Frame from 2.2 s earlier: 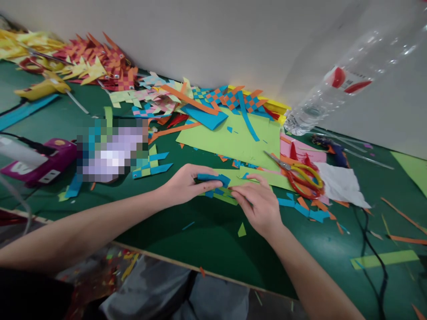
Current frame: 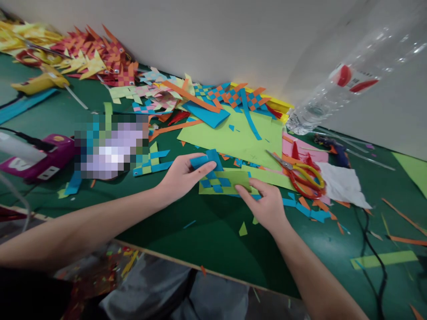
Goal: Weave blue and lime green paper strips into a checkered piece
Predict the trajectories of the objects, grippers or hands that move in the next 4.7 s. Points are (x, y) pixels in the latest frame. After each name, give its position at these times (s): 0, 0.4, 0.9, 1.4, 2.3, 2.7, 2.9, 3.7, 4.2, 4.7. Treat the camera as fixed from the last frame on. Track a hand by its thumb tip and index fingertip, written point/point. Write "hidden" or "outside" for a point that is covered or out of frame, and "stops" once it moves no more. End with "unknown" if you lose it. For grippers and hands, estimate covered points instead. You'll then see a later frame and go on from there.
blue and lime green woven paper piece: (219, 177) (231, 178) (233, 172) (229, 178) (229, 179) (229, 178) (233, 167) (233, 171) (231, 168) (230, 173)
left hand: (217, 163)/(211, 173) (222, 185)/(224, 173) (218, 173)/(217, 172) (220, 182)/(226, 174) (219, 182)/(215, 184) (220, 183)/(223, 173) (222, 179)/(218, 149) (223, 178)/(220, 172) (218, 172)/(215, 170) (215, 179)/(215, 168)
right hand: (237, 186)/(239, 191) (250, 179)/(249, 177) (242, 184)/(251, 168) (245, 181)/(243, 176) (237, 185)/(234, 184) (240, 183)/(237, 184) (245, 178)/(245, 182) (236, 186)/(241, 190) (243, 182)/(258, 158) (243, 179)/(243, 178)

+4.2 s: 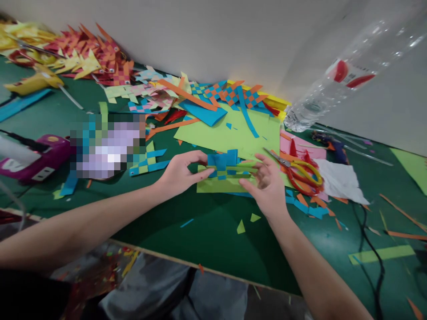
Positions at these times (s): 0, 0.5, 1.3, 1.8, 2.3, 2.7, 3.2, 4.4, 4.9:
left hand: (214, 170)/(211, 168) (213, 177)/(212, 166) (213, 175)/(208, 173) (213, 177)/(207, 176) (217, 175)/(209, 175) (212, 179)/(208, 174) (214, 181)/(207, 177) (219, 182)/(219, 175) (219, 180)/(219, 176)
right hand: (240, 179)/(254, 155) (240, 177)/(240, 176) (234, 181)/(236, 174) (233, 181)/(234, 176) (236, 180)/(236, 177) (236, 181)/(234, 178) (236, 181)/(233, 181) (237, 180)/(236, 179) (237, 180)/(236, 183)

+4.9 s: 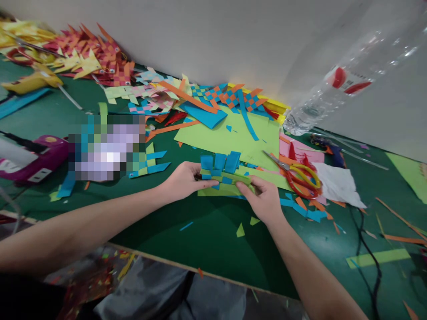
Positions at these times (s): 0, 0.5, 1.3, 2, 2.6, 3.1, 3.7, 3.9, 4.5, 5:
blue and lime green woven paper piece: (222, 173) (222, 178) (221, 184) (215, 182) (213, 180) (210, 178) (211, 181) (211, 179) (230, 161) (230, 165)
left hand: (219, 184)/(219, 179) (218, 175)/(217, 174) (221, 187)/(221, 179) (217, 176)/(212, 173) (215, 169)/(208, 171) (212, 164)/(207, 164) (213, 166)/(207, 167) (212, 165)/(207, 166) (219, 172)/(219, 165) (217, 178)/(212, 180)
right hand: (237, 183)/(236, 187) (235, 185)/(234, 186) (234, 190)/(229, 191) (231, 193)/(228, 186) (228, 195)/(231, 188) (236, 186)/(237, 180) (231, 193)/(237, 201) (234, 190)/(240, 201) (249, 177)/(250, 181) (239, 181)/(240, 173)

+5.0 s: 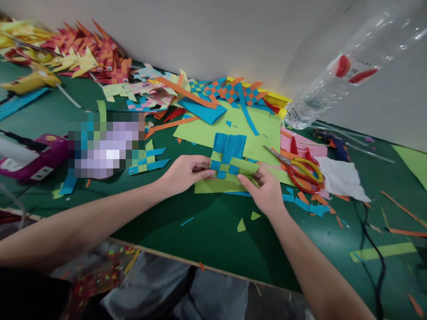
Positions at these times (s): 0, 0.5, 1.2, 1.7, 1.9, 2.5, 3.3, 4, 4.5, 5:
blue and lime green woven paper piece: (230, 160) (230, 163) (231, 163) (230, 164) (229, 165) (228, 164) (228, 159) (227, 165) (227, 167) (227, 173)
left hand: (217, 173)/(212, 175) (215, 176)/(214, 174) (218, 175)/(215, 169) (218, 172)/(214, 169) (216, 171)/(213, 171) (217, 171)/(209, 171) (215, 167)/(211, 165) (213, 166)/(209, 167) (217, 175)/(215, 173) (215, 173)/(216, 171)
right hand: (239, 176)/(240, 168) (241, 174)/(241, 171) (236, 180)/(239, 170) (236, 181)/(238, 172) (236, 181)/(237, 171) (238, 177)/(238, 173) (239, 176)/(240, 174) (233, 183)/(236, 175) (242, 177)/(239, 176) (235, 181)/(236, 176)

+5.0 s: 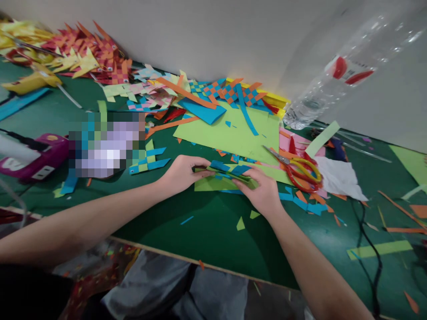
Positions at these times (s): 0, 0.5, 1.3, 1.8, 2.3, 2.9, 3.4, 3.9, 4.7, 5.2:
blue and lime green woven paper piece: (226, 172) (226, 173) (221, 170) (220, 165) (221, 167) (221, 168) (220, 167) (220, 168) (219, 173) (218, 172)
left hand: (215, 172)/(216, 171) (213, 172)/(215, 172) (221, 180)/(218, 177) (219, 174)/(214, 172) (220, 183)/(218, 169) (220, 182)/(212, 173) (219, 180)/(212, 168) (220, 179)/(216, 167) (213, 167)/(218, 154) (210, 162)/(215, 158)
right hand: (234, 180)/(235, 176) (232, 181)/(235, 177) (227, 187)/(227, 185) (236, 183)/(237, 186) (241, 180)/(238, 191) (242, 175)/(239, 187) (237, 184)/(234, 187) (237, 185)/(237, 178) (235, 183)/(229, 181) (233, 184)/(229, 181)

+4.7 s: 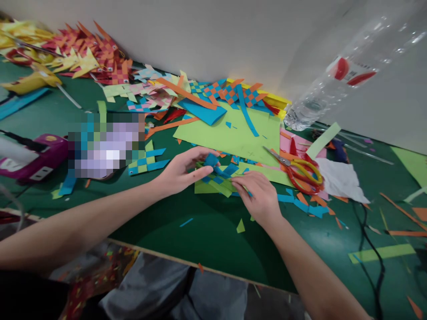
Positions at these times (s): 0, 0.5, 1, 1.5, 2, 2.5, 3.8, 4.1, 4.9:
blue and lime green woven paper piece: (220, 174) (218, 173) (218, 174) (218, 178) (221, 183) (220, 183) (221, 183) (221, 183) (220, 186)
left hand: (213, 169)/(218, 156) (210, 164)/(215, 159) (211, 167)/(217, 155) (216, 175)/(215, 145) (216, 187)/(217, 183) (216, 193)/(217, 184) (216, 191)/(217, 187) (217, 193)/(216, 189) (217, 185)/(215, 186)
right hand: (235, 185)/(230, 183) (233, 186)/(229, 183) (237, 181)/(232, 180) (237, 179)/(234, 174) (228, 189)/(227, 181) (224, 196)/(221, 184) (223, 200)/(222, 182) (224, 202)/(222, 186) (221, 206)/(219, 191)

